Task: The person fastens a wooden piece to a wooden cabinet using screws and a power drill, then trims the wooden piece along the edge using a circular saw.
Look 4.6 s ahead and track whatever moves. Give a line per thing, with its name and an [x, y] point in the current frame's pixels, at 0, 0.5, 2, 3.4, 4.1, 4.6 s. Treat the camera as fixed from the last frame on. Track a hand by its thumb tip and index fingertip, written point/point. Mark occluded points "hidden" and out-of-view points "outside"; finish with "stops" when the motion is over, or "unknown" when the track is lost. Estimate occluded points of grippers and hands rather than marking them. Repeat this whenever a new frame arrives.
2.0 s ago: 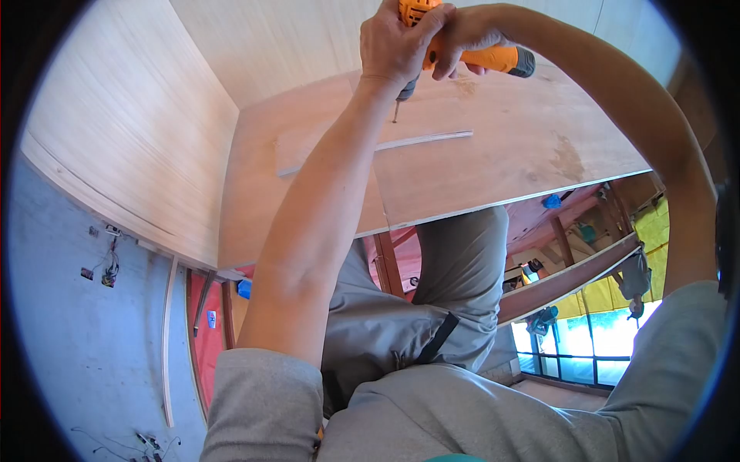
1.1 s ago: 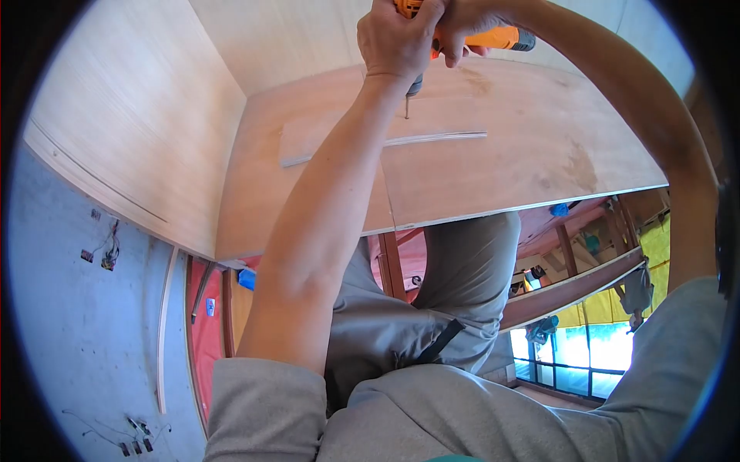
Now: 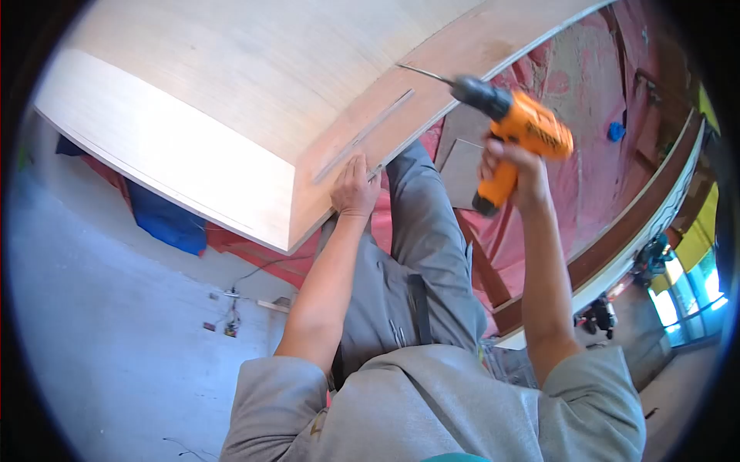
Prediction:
orange cordless drill: [523, 129] [494, 279] [500, 311] [524, 303] [524, 303] [531, 290]
left hand: [377, 172]/[364, 156] [379, 163]/[360, 158] [330, 140]/[313, 128] [251, 278]/[254, 277] [245, 284]/[248, 283] [291, 269]/[291, 268]
right hand: [495, 146]/[486, 136] [474, 279]/[468, 271] [481, 301]/[484, 296] [373, 318]/[375, 313] [463, 316]/[466, 312] [520, 290]/[529, 285]

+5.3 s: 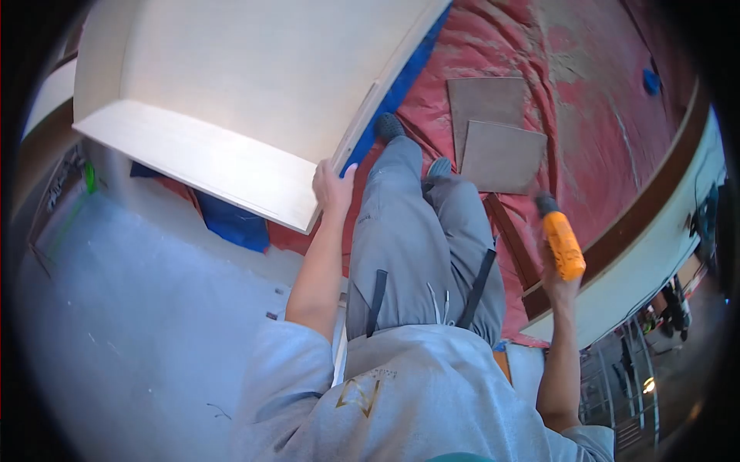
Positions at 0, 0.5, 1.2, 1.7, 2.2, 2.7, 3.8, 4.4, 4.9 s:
orange cordless drill: [562, 245] [410, 133] [381, 110] [376, 106] [375, 105] [376, 104] [383, 101] [377, 104] [520, 182]
small dark metal bit: hidden hidden hidden hidden [355, 162] [353, 159] [348, 154] [350, 150] [466, 207]
left hand: [351, 164]/[331, 160] [354, 153]/[342, 150] [350, 164]/[340, 149] [356, 160]/[344, 146] [357, 156]/[345, 147] [357, 153]/[344, 148] [354, 150]/[344, 145] [353, 149]/[345, 142] [433, 162]/[427, 159]
right hand: [542, 246]/[550, 231] [405, 160]/[406, 155] [379, 139]/[379, 134] [376, 133]/[380, 137] [377, 130]/[384, 138] [377, 128]/[385, 133] [379, 119]/[386, 123] [373, 124]/[383, 125] [494, 202]/[495, 194]

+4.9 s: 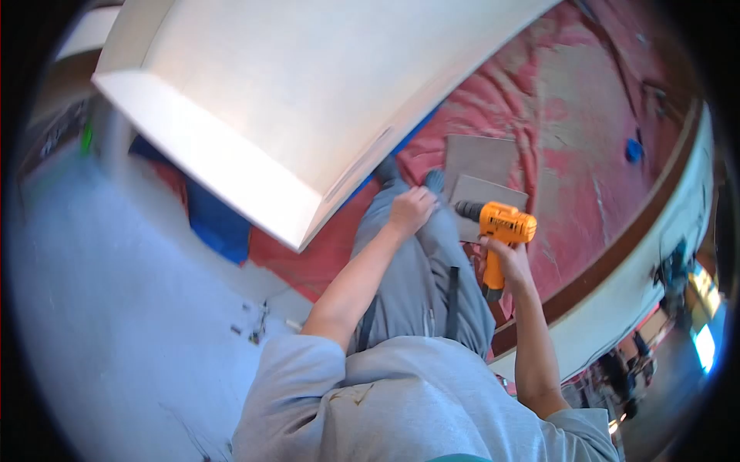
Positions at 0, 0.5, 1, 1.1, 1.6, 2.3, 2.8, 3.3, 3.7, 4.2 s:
orange cordless drill: [502, 225] [556, 359] [539, 357] [538, 355] [535, 352] [539, 364] stops
teal circular saw: [673, 273] [673, 273] [673, 273] [673, 273] [673, 273] [673, 273] [673, 273] [686, 263] [707, 292] [707, 330]
small dark metal bit: [450, 250] [522, 309] [564, 346] [564, 343] [557, 348] stops
left hand: [429, 205]/[425, 202] [515, 282]/[520, 271] [556, 347]/[562, 343] [554, 344]/[561, 339] [505, 275]/[503, 264] [509, 181]/[502, 182] [535, 143]/[526, 145] [630, 146]/[623, 144] [708, 235]/[711, 222] unknown
right hand: [479, 240]/[479, 235] [549, 361]/[561, 360] [529, 364]/[540, 364] [528, 364]/[538, 363] [524, 364]/[537, 360] [567, 360]/[565, 362] [677, 289]/[672, 293] [689, 267]/[688, 271] [701, 307]/[700, 310] [689, 346]/[700, 335]

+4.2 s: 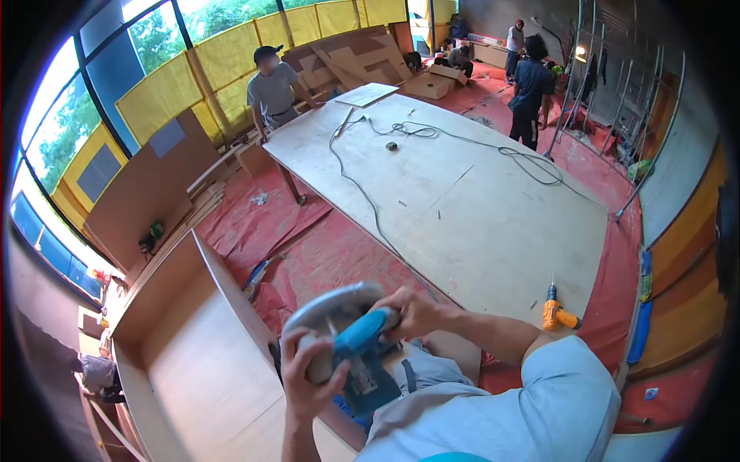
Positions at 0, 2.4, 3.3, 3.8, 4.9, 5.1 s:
teal circular saw: [349, 346] outside outside hidden outside outside
left hand: [342, 364]/[325, 344] outside outside unknown
right hand: [386, 340]/[370, 326] [571, 440]/[565, 446] [551, 458]/[549, 455] unknown

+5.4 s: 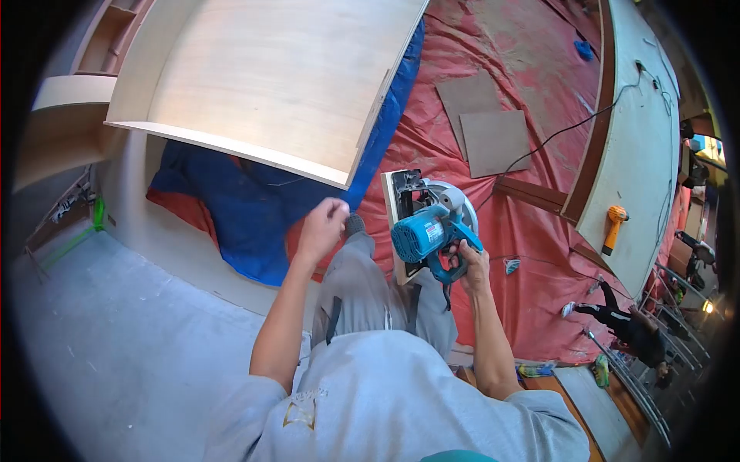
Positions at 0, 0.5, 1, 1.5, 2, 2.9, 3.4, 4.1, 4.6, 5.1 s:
teal circular saw: [432, 226] [390, 203] [373, 210] [368, 212] [363, 213] [372, 226] [369, 217] [372, 212] [377, 213] [382, 217]
left hand: [349, 206]/[348, 208] [389, 212]/[366, 192] [382, 227]/[366, 205] [389, 233]/[374, 213] [337, 221]/[335, 218] [349, 260]/[352, 259] [349, 218]/[343, 213] [360, 185]/[353, 181] [363, 176]/[356, 175] [364, 173]/[355, 177]
right hand: [463, 240]/[456, 241] [418, 218]/[410, 220] [400, 232]/[390, 232] [396, 233]/[385, 229] [392, 222]/[382, 220] [394, 230]/[378, 225] [393, 237]/[386, 234] [390, 236]/[381, 236] [401, 234]/[385, 235] [403, 233]/[392, 235]

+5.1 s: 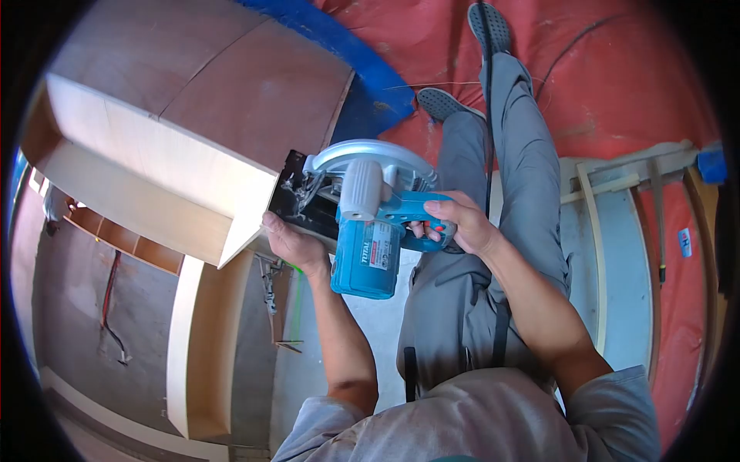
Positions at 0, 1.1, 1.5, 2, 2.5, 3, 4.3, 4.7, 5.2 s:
left hand: [264, 217]/[284, 201] [264, 212]/[292, 217] [266, 210]/[291, 217] [267, 210]/[290, 216] [267, 209]/[291, 219] [267, 211]/[276, 201] [264, 212]/[288, 209] [265, 211]/[285, 207] [263, 213]/[284, 203]
right hand: [432, 202]/[417, 222] [430, 204]/[418, 223] [430, 205]/[419, 224] [417, 238]/[416, 225] [417, 240]/[422, 227] stops

